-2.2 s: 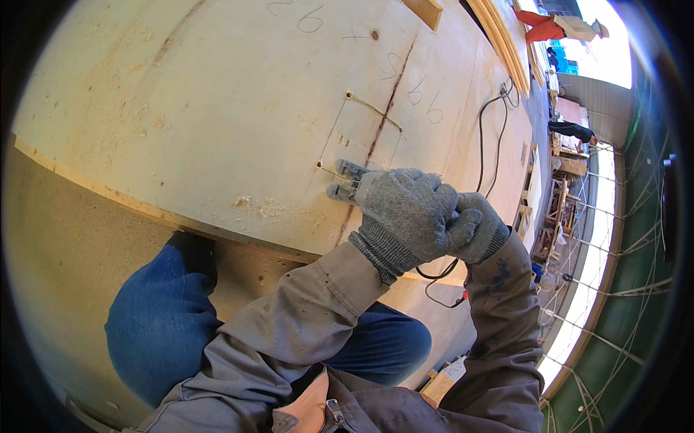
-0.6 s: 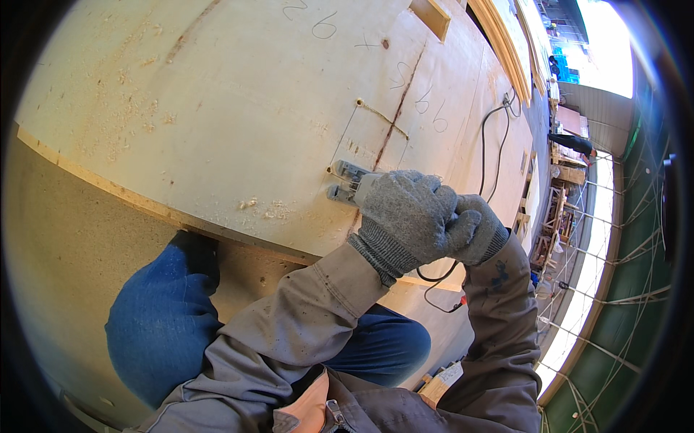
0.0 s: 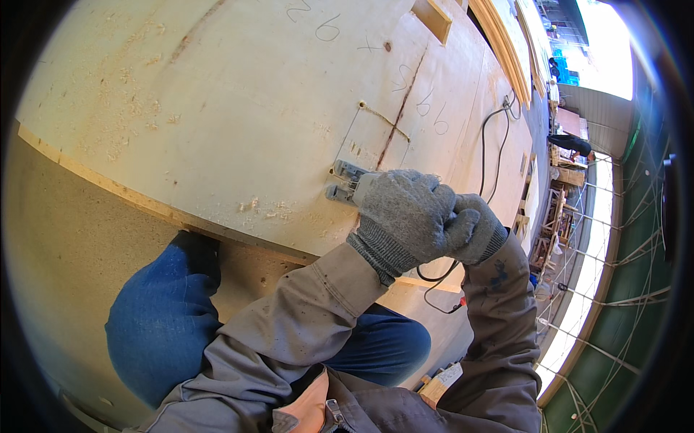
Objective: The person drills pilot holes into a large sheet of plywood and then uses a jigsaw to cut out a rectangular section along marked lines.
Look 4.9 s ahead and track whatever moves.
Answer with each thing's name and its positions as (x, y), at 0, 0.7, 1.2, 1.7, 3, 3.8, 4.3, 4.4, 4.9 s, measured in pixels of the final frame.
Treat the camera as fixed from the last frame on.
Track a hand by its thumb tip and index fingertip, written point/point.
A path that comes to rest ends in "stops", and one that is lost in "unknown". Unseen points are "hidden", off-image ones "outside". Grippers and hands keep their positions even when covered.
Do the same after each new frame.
red and grey jigsaw: (365, 189) (363, 188) (361, 186) (356, 184) (347, 180) stops
left hand: (471, 222)/(439, 213) (470, 221)/(438, 211) (469, 219)/(436, 209) (469, 215)/(434, 206) (463, 208)/(428, 201) (464, 205)/(428, 192) (465, 208)/(428, 195) (463, 209)/(428, 196) (465, 209)/(422, 199)
right hand: (433, 238)/(426, 220) (432, 239)/(425, 219) (429, 234)/(423, 217) (427, 234)/(420, 215) (421, 232)/(414, 213) (429, 234)/(419, 206) (428, 229)/(420, 199) stops

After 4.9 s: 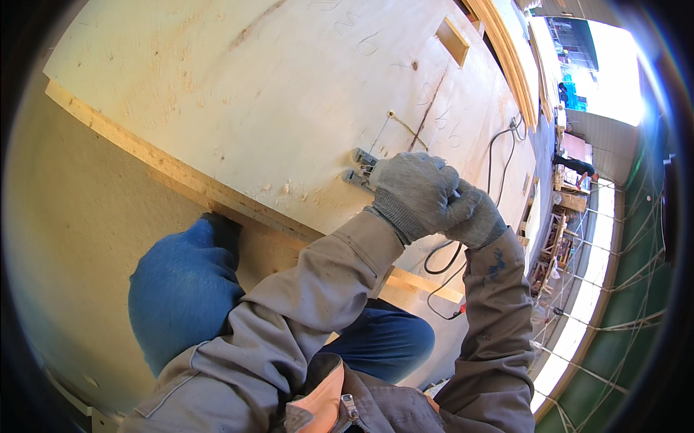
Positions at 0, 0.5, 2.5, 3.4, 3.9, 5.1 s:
red and grey jigsaw: (378, 175) (434, 193) (460, 331) (459, 291) (457, 295) (454, 292)
narrow wooden support beam: hidden (376, 277) (376, 277) (376, 277) (376, 283) (394, 287)
left hand: (475, 202)/(441, 193) (470, 197)/(438, 187) (356, 289)/(382, 242) (329, 40)/(326, 4) (385, 265)/(382, 258) (387, 316)/(401, 301)
right hand: (437, 223)/(435, 197) (437, 221)/(432, 196) (444, 360)/(464, 341) (447, 328)/(461, 315) (446, 329)/(460, 320) (445, 327)/(458, 314)

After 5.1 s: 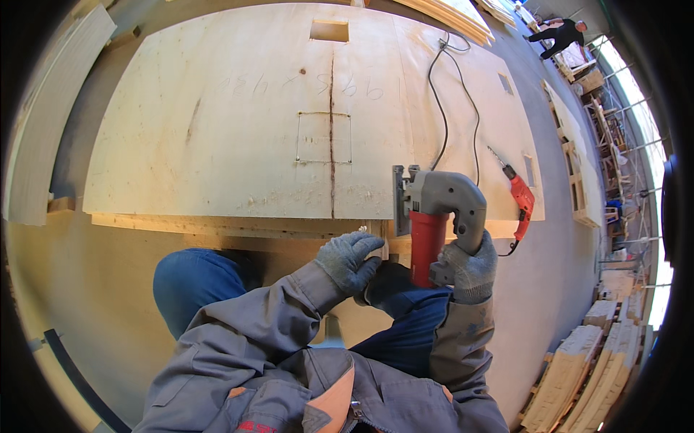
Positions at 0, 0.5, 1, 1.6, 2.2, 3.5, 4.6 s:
red and grey jigsaw: (434, 209) (382, 178) (380, 173) (375, 173) (364, 171) (361, 171) (358, 170)
narrow wooden support beam: (377, 236) hidden hidden (349, 233) stops
left hand: (375, 263)/(378, 242) (397, 266)/(386, 217) (390, 251)/(385, 212) (391, 250)/(383, 208) (370, 245)/(365, 204) (384, 242)/(386, 207) (377, 227)/(381, 202)
right hand: (447, 249)/(459, 230) (393, 210)/(408, 195) (389, 207)/(404, 193) (389, 203)/(403, 188) (371, 199)/(387, 190) (354, 188)/(374, 176) (362, 188)/(376, 177)

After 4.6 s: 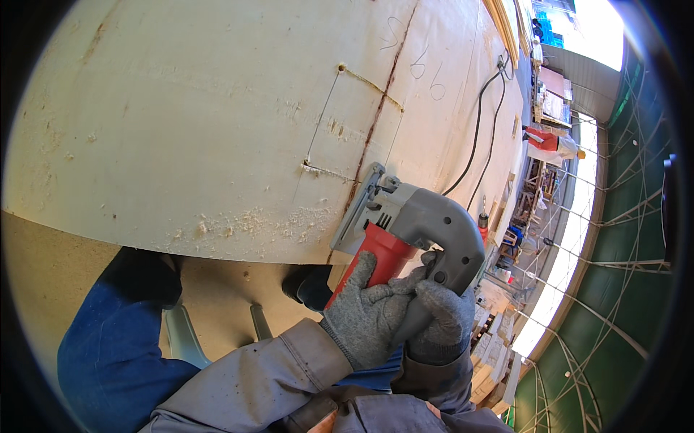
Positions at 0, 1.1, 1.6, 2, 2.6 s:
left hand: (412, 327)/(424, 295) (417, 321)/(428, 285) (416, 323)/(433, 286) (420, 318)/(431, 285) (421, 320)/(438, 276)

